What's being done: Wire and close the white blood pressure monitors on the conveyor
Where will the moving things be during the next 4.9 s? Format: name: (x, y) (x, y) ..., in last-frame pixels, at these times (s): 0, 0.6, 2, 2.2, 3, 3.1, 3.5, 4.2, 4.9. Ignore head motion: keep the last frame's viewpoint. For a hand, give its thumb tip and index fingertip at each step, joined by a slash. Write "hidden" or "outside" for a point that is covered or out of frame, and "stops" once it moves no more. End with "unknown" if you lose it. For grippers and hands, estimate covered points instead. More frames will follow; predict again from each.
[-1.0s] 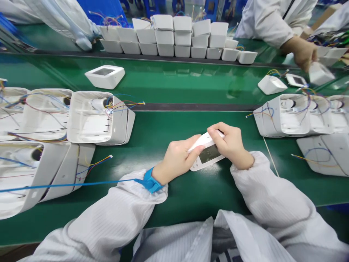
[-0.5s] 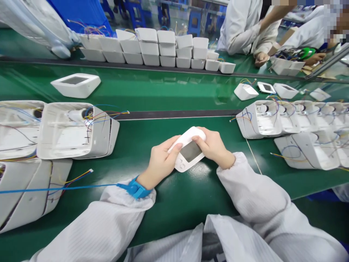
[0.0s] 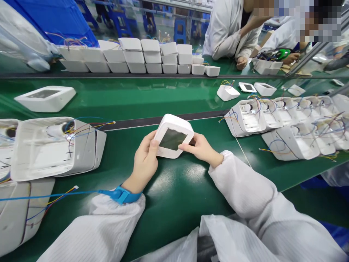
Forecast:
white blood pressure monitor: (173, 136) (171, 149) (73, 98) stops
white monitor base shell with wires: (228, 92) (228, 92) (228, 92) (228, 92) (161, 142) (151, 150) (175, 154) (188, 172) (188, 172)
white monitor display cover with circuit board: (247, 87) (247, 87) (247, 87) (247, 87) (247, 87) (247, 87) (247, 87) (207, 85) (181, 138)
left hand: (156, 140)/(158, 131) (178, 155)/(163, 139) (182, 157)/(180, 151) (182, 157)/(180, 152) (161, 145)/(163, 135) (156, 143)/(155, 131) (177, 156)/(184, 150) (154, 136)/(149, 130) (144, 152)/(163, 132)
right hand: (178, 147)/(177, 137) (177, 156)/(171, 141) (175, 122)/(175, 117) (190, 110)/(193, 99) unknown

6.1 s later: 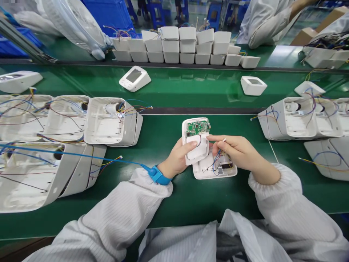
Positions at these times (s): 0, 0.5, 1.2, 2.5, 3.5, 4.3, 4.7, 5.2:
white monitor display cover with circuit board: (196, 140) (198, 140) (204, 145) (206, 145) (208, 147) (205, 137) (204, 141) (202, 142)
left hand: (199, 141)/(206, 136) (194, 146)/(208, 136) (202, 156)/(209, 141) (206, 155)/(211, 145) (206, 157)/(213, 151) (209, 156)/(202, 126) (208, 167)/(205, 131) (203, 169)/(204, 134)
right hand: (217, 142)/(205, 141) (218, 139)/(215, 137) (215, 142)/(215, 146) (213, 144)/(214, 150) (212, 145)/(213, 128) (220, 138)/(217, 132) (213, 149)/(209, 148) (208, 150)/(210, 150)

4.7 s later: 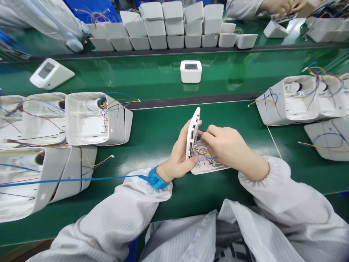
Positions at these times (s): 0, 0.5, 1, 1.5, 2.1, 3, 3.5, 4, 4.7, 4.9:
white monitor display cover with circuit board: (193, 133) (191, 134) (189, 134) (193, 134) (196, 134) (194, 132) (198, 134) (206, 140) (215, 153) (214, 150)
left hand: (202, 160)/(197, 121) (197, 163)/(197, 125) (196, 161)/(195, 125) (198, 158)/(200, 127) (202, 159)/(202, 124) (200, 155)/(203, 127) (202, 161)/(203, 125) (213, 162)/(205, 124) (215, 178)/(215, 136) (212, 165)/(213, 134)
right hand: (208, 141)/(204, 140) (203, 142)/(205, 141) (202, 138)/(202, 140) (204, 139)/(200, 140) (204, 139)/(202, 142) (205, 158)/(207, 157) (207, 150)/(205, 154) (211, 141)/(210, 145) (201, 132)/(198, 130) (207, 126)/(205, 117)

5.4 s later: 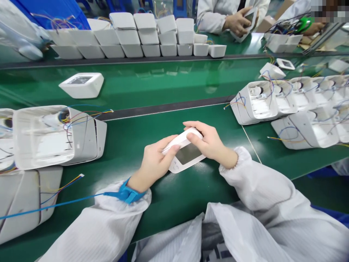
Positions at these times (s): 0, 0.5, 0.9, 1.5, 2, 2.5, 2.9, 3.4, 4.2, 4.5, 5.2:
white monitor base shell with wires: (184, 143) (187, 143) (182, 142) (173, 130) (171, 140) (170, 139) (190, 119) (173, 75) stops
white monitor display cover with circuit board: (187, 154) (189, 154) (185, 152) (175, 134) (171, 133) (169, 131) (188, 116) (172, 71) stops
left hand: (178, 145)/(180, 138) (181, 149)/(183, 139) (177, 146)/(180, 137) (156, 132)/(162, 125) (183, 149)/(165, 125) (181, 146)/(162, 124) (169, 140)/(174, 133) (181, 148)/(183, 145) (155, 127)/(152, 122) (172, 128)/(171, 119) (206, 144)/(204, 119)
right hand: (185, 134)/(183, 126) (186, 134)/(186, 133) (186, 132)/(184, 125) (185, 134)/(181, 120) (181, 145)/(176, 131) (179, 143)/(175, 131) (198, 113)/(200, 120) (191, 119)/(185, 118) (168, 125)/(163, 128) (174, 123)/(170, 126) (179, 111)/(173, 114)

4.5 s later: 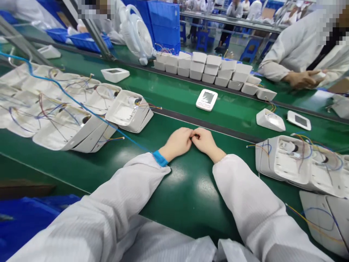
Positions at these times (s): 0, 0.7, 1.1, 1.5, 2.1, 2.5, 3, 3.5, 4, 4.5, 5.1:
white monitor base shell with wires: (270, 120) (270, 120) (270, 120) (270, 120) (232, 107) (191, 157) (198, 180) (200, 171) stops
white monitor display cover with circuit board: (299, 120) (299, 120) (299, 120) (299, 120) (299, 120) (299, 120) (299, 120) (258, 111) (234, 106) (196, 135) (189, 147)
left hand: (190, 140)/(193, 133) (211, 169)/(219, 146) (211, 170)/(219, 147) (202, 147)/(209, 138) (196, 143)/(201, 145) (193, 138)/(198, 134) (198, 168)/(199, 166) (200, 157)/(200, 161) (200, 146)/(203, 144) (181, 124)/(205, 136) (181, 141)/(202, 148)
right hand: (194, 137)/(190, 138) (203, 130)/(197, 130) (202, 132)/(197, 132) (214, 121)/(214, 117) (231, 111)/(233, 111) (207, 133)/(210, 141) (218, 125)/(218, 125) unknown

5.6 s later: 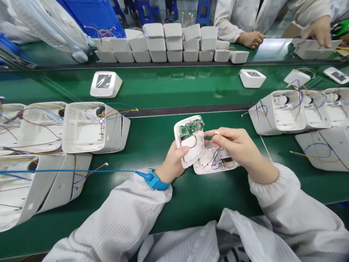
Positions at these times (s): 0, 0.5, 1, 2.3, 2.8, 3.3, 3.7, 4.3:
white monitor display cover with circuit board: hidden hidden (217, 140) (217, 143) (218, 146) (212, 146) hidden hidden
left hand: (191, 146)/(202, 135) (195, 149)/(204, 137) (200, 159)/(206, 139) (205, 161)/(208, 147) (205, 162)/(208, 147) (203, 159)/(208, 144) (201, 158)/(209, 143) (187, 155)/(199, 136)
right hand: (212, 137)/(206, 135) (212, 136)/(209, 140) (211, 141)/(214, 145) (208, 148)/(212, 151) (207, 149)/(213, 150) (208, 143)/(212, 139) (207, 145)/(206, 129) (212, 144)/(214, 140)

